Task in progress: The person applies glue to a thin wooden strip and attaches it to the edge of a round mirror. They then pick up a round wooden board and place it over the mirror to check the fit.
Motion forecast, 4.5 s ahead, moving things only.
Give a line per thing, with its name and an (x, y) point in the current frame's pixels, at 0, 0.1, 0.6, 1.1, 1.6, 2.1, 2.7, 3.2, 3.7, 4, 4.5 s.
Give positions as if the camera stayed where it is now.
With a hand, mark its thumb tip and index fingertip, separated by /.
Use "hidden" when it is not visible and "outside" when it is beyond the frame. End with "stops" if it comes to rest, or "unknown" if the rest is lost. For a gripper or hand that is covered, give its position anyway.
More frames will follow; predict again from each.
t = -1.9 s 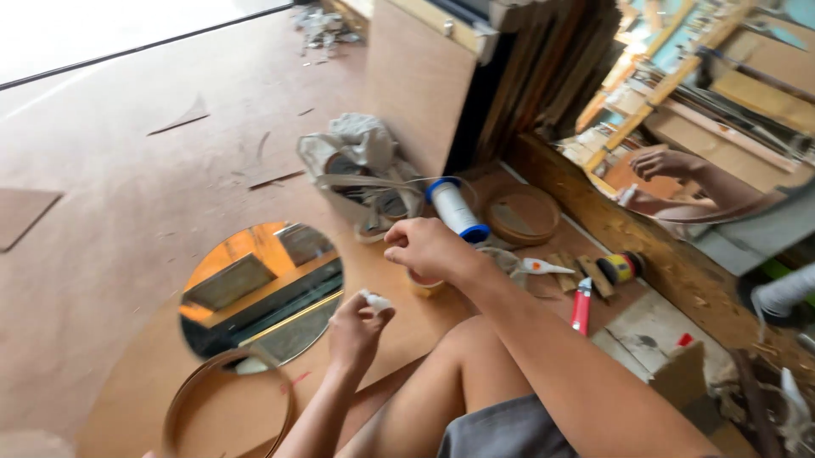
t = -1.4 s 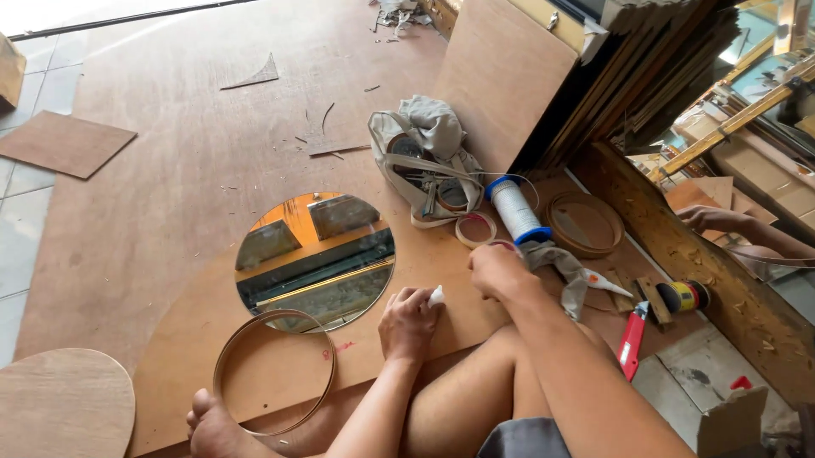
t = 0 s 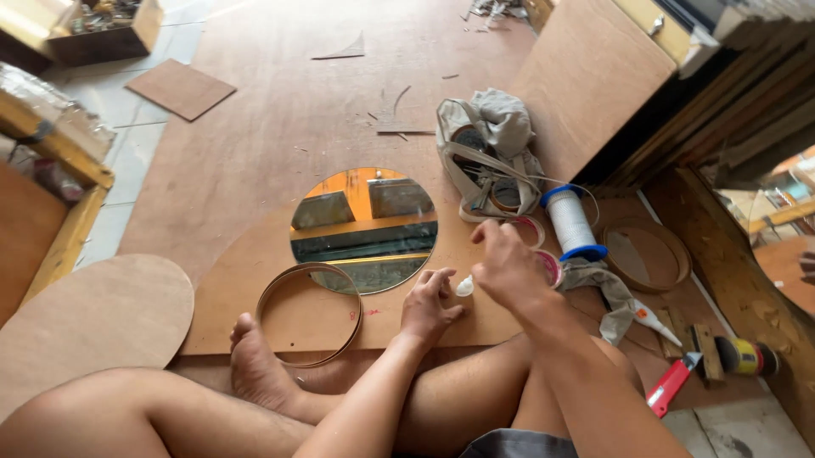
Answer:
small white glue bottle: (465, 288) (465, 288) (465, 288) (465, 288) (465, 288) (465, 288) (465, 288) (466, 282) (467, 276) (464, 277) (470, 266)
thin curled wooden strip: (309, 314) (309, 314) (309, 314) (309, 314) (309, 314) (309, 314) (309, 314) (309, 314) (301, 350) (306, 311) (358, 288)
round mirror: (364, 230) (364, 230) (364, 230) (364, 230) (364, 230) (364, 230) (360, 233) (342, 263) stops
left hand: (462, 309)/(454, 273) (464, 319)/(453, 271) (350, 351)/(355, 353) (312, 297)/(313, 301) (279, 322)/(273, 320) (270, 282)/(261, 274) (346, 263)/(326, 244) (321, 290)/(298, 269) (343, 388)/(339, 386) (332, 347)/(321, 339) (341, 345)/(330, 336)
right hand: (482, 269)/(478, 241) (455, 269)/(457, 248) (399, 321)/(398, 313) (432, 402)/(434, 380) (433, 448)/(437, 445) (407, 290)/(410, 276) (383, 274)/(403, 252) (445, 266)/(450, 262) (456, 280)/(463, 271) (465, 288)/(481, 285) (396, 283)/(395, 283)

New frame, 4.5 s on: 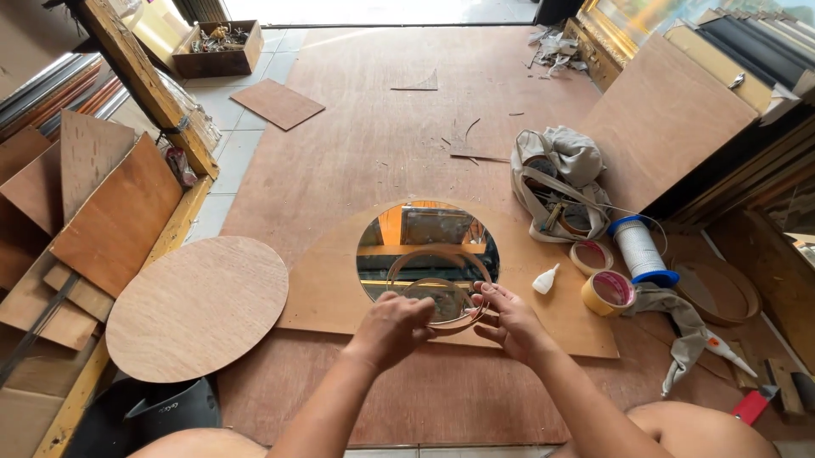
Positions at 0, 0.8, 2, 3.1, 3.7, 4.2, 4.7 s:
thin curled wooden strip: (438, 289) (433, 300) (422, 241) (429, 249) (431, 253) (431, 249) (428, 243)
left hand: (431, 334)/(423, 323) (382, 277)/(386, 274) (243, 258)/(257, 257) (358, 285)/(351, 280) (374, 288)/(365, 293) (369, 278)/(370, 277) (360, 271)/(360, 269)
right hand: (483, 284)/(477, 285) (477, 281)/(468, 276) (517, 261)/(533, 279) (507, 276)/(507, 260) (470, 289)/(468, 278) (463, 296)/(453, 290) (493, 280)/(478, 281)

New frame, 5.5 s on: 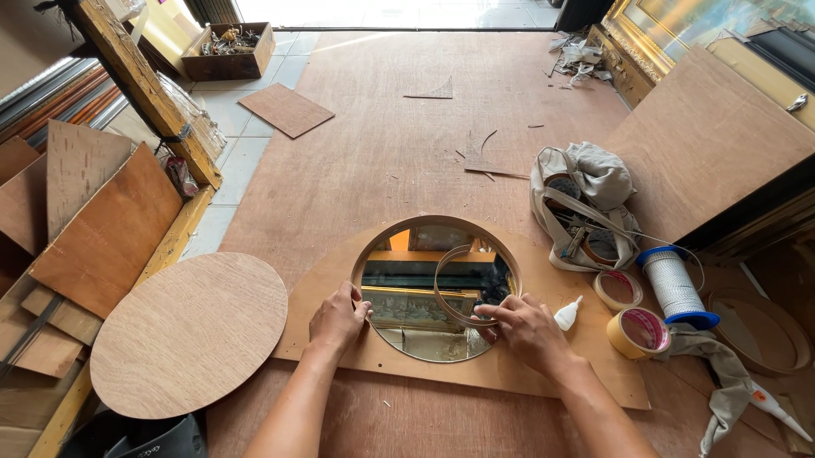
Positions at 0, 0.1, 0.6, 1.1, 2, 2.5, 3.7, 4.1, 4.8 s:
thin curled wooden strip: (438, 271) (436, 273) (440, 279) (452, 290) (445, 275) (439, 287) (448, 283) (439, 283) (440, 293)
left hand: (367, 306)/(359, 302) (366, 305)/(358, 302) (367, 304)/(359, 303) (368, 302)/(359, 301) (365, 311)/(361, 303) (373, 332)/(362, 331) (367, 340)/(387, 346) (370, 329)/(394, 343) (391, 356)/(404, 364)
right hand: (495, 321)/(478, 319) (490, 326)/(482, 327) (466, 341)/(449, 347) (477, 341)/(464, 300) (492, 336)/(481, 337) (495, 359)/(491, 361) (487, 335)/(486, 336) (482, 351)/(484, 355) (473, 369)/(467, 367)

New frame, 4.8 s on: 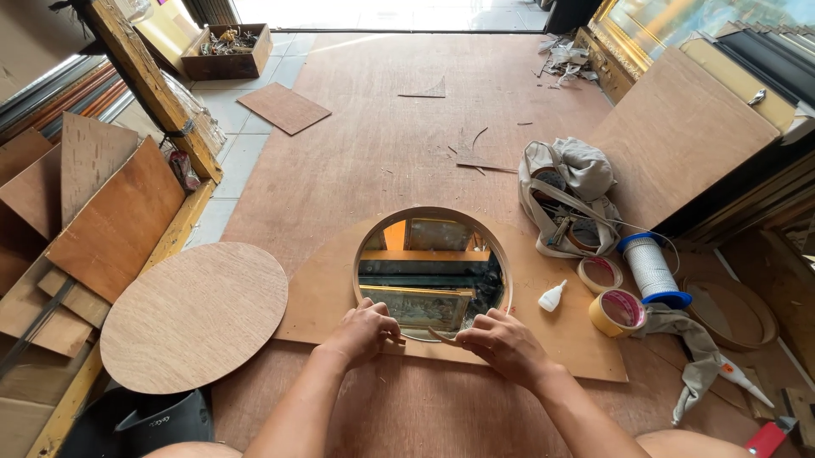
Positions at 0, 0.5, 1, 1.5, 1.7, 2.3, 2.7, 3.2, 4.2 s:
left hand: (387, 335)/(399, 343) (397, 330)/(402, 331) (418, 341)/(419, 333) (440, 344)/(443, 340) (448, 350)/(447, 340) stops
right hand: (464, 343)/(458, 342) (451, 354)/(453, 353) (459, 342)/(463, 340) stops

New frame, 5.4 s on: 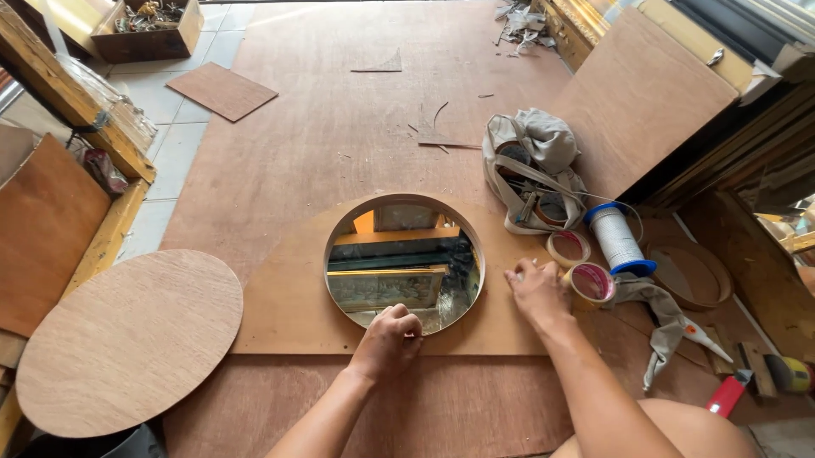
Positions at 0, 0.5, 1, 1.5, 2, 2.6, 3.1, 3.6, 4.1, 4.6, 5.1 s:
small white glue bottle: (531, 266) (537, 324) (514, 341) hidden hidden (476, 361) (521, 306) stops
right hand: (507, 269)/(519, 272) (531, 310)/(517, 297) (505, 339)/(499, 321) (511, 334)/(506, 345) (473, 376)/(468, 384) (460, 380)/(458, 373) (516, 311)/(520, 280) (515, 323)/(539, 284) (519, 316)/(518, 293) (430, 340)/(426, 327) (436, 363)/(458, 384)

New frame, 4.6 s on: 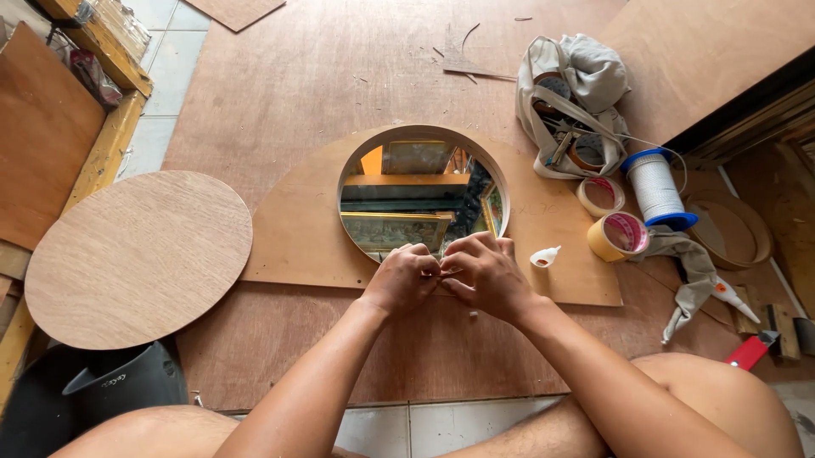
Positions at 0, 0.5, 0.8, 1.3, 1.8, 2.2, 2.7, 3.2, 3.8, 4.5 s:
right hand: (447, 282)/(444, 269) (454, 305)/(476, 327) (455, 288)/(471, 293) (448, 279)/(446, 272) (450, 280)/(444, 267) (448, 281)/(444, 274) (448, 281)/(445, 273) (449, 282)/(446, 275) (452, 279)/(452, 275) (455, 280)/(448, 264)

